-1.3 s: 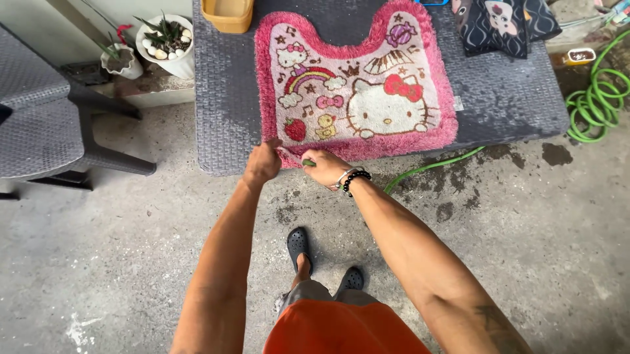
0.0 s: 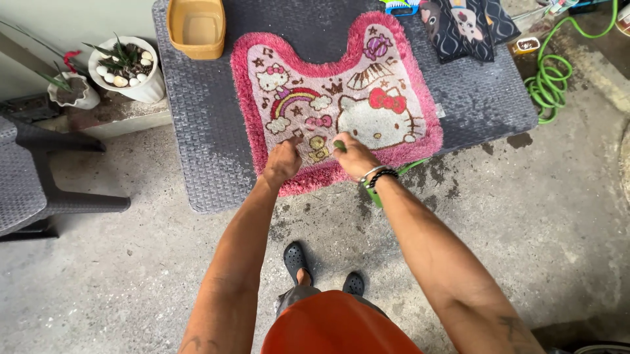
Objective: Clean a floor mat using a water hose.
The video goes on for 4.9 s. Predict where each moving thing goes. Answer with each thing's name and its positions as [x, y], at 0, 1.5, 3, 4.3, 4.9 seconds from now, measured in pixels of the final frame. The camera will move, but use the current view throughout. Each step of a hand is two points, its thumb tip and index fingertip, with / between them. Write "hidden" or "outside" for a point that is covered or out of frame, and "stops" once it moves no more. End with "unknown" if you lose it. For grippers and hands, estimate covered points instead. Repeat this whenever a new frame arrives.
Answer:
green garden hose: [340, 146] [390, 121] [371, 177] [378, 180] [397, 173]
left hand: [293, 155]/[300, 141] [336, 139]/[339, 130] [333, 175]/[338, 166] [341, 180]/[339, 169] [355, 171]/[356, 162]
right hand: [335, 151]/[335, 148] [387, 126]/[385, 120] [371, 181]/[366, 176] [376, 187]/[374, 183] [394, 180]/[393, 173]

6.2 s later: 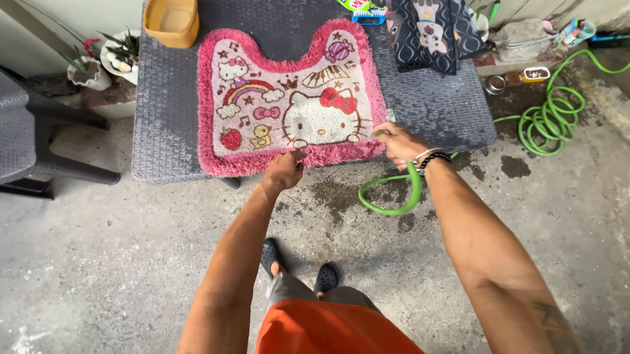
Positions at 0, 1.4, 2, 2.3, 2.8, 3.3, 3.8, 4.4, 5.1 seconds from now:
green garden hose: [382, 134] [298, 165] [281, 161] [316, 161] [373, 149] [389, 149] [357, 151] [370, 160] [361, 149]
left hand: [302, 163]/[305, 157] [279, 158]/[284, 155] [284, 170]/[274, 149] [305, 160]/[307, 146] [339, 152]/[346, 133] [346, 141]/[347, 139] [332, 155]/[334, 149] [340, 160]/[341, 162] [345, 157]/[346, 157]
right hand: [382, 137]/[374, 135] [294, 168]/[292, 166] [278, 163]/[277, 163] [312, 164]/[312, 161] [369, 150]/[367, 152] [389, 152]/[383, 153] [358, 155]/[355, 155] [370, 165]/[366, 164] [360, 154]/[356, 153]

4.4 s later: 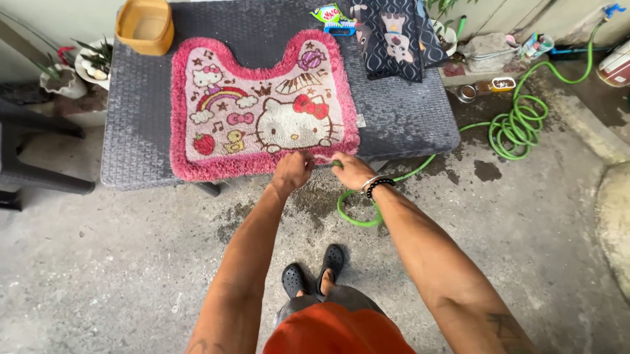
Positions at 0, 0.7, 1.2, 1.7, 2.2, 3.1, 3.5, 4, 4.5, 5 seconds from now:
green garden hose: [337, 163] [328, 153] [354, 149] [337, 153] [335, 152] [338, 155] [335, 162] [371, 153] [347, 157] [301, 159]
left hand: [309, 164]/[311, 166] [314, 161]/[315, 162] [321, 150]/[319, 156] [320, 153]/[317, 154] [304, 159]/[304, 158] [306, 161]/[304, 162] [306, 162]/[306, 164] [320, 158]/[319, 158] [315, 155]/[314, 156] [283, 162]/[281, 162]
right hand: [336, 167]/[334, 167] [327, 157]/[324, 157] [353, 152]/[350, 151] [336, 155]/[332, 149] [334, 156]/[331, 153] [337, 159]/[335, 155] [334, 165]/[330, 164] [369, 156]/[368, 157] [345, 160]/[341, 159] [302, 162]/[298, 159]

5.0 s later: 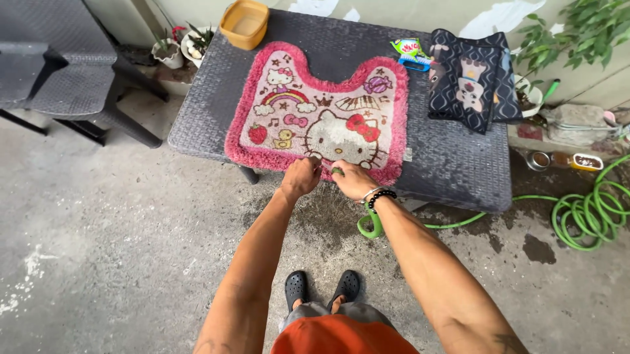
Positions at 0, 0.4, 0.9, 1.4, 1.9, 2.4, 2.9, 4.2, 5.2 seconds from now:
green garden hose: [337, 171] [369, 175] [397, 183] [358, 172] [338, 167] [391, 175] [391, 173] [360, 141] [359, 154]
left hand: [319, 169]/[318, 168] [332, 174]/[334, 169] [345, 177]/[345, 176] [323, 173]/[327, 168] [307, 168]/[309, 168] [335, 170]/[336, 167] [346, 172]/[347, 172] [339, 146]/[341, 140] [328, 148]/[332, 145]
right hand: [336, 174]/[334, 170] [366, 178]/[365, 174] [393, 184]/[393, 182] [354, 174]/[355, 171] [335, 171]/[335, 165] [386, 175]/[387, 172] [387, 176]/[384, 171] [356, 142]/[353, 140] [356, 155]/[357, 152]

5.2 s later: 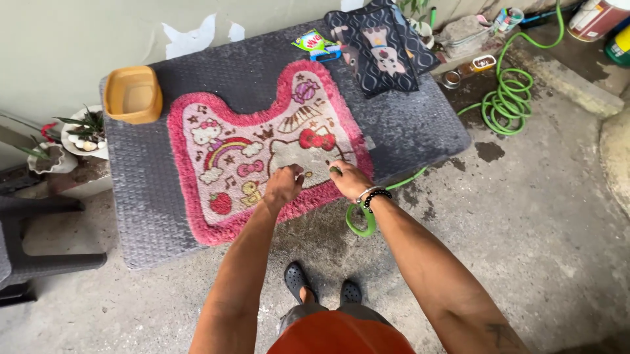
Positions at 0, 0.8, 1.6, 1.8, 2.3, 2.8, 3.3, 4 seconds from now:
green garden hose: [335, 170] [351, 168] [332, 165] [311, 173] [344, 161] [322, 161] [347, 146] [355, 139]
left hand: [299, 177]/[299, 172] [312, 176]/[303, 188] [307, 176]/[293, 190] [293, 177]/[285, 187] [294, 178]/[288, 185] [279, 168]/[281, 162] [277, 165]/[275, 168] [284, 151]/[284, 150]
right hand: [333, 173]/[331, 169] [350, 172]/[347, 167] [331, 169]/[328, 164] [313, 177]/[307, 172] [342, 166]/[339, 162] [321, 165]/[316, 161] [341, 145]/[343, 144] [350, 141]/[351, 142]

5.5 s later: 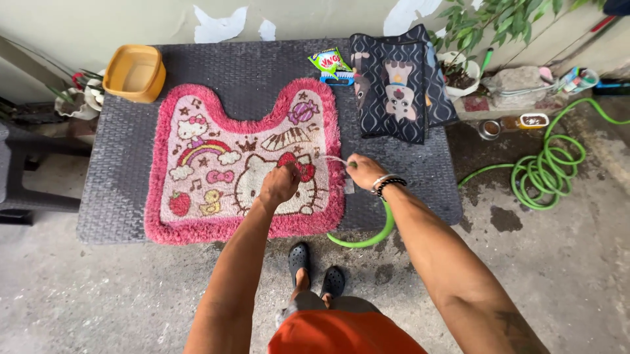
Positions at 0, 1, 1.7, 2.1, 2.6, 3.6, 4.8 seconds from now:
green garden hose: [352, 164] [355, 165] [348, 123] [342, 94] [330, 88] [321, 126] [321, 158]
left hand: [297, 176]/[296, 178] [301, 168]/[300, 171] [296, 156]/[298, 157] [290, 145]/[291, 148] [284, 138]/[286, 141] [278, 153]/[281, 149] [272, 178]/[276, 169]
right hand: [350, 169]/[350, 168] [350, 166]/[352, 166] [345, 125]/[347, 127] [337, 95]/[340, 98] [325, 90]/[328, 94] [317, 126]/[317, 126] [317, 160]/[316, 162]

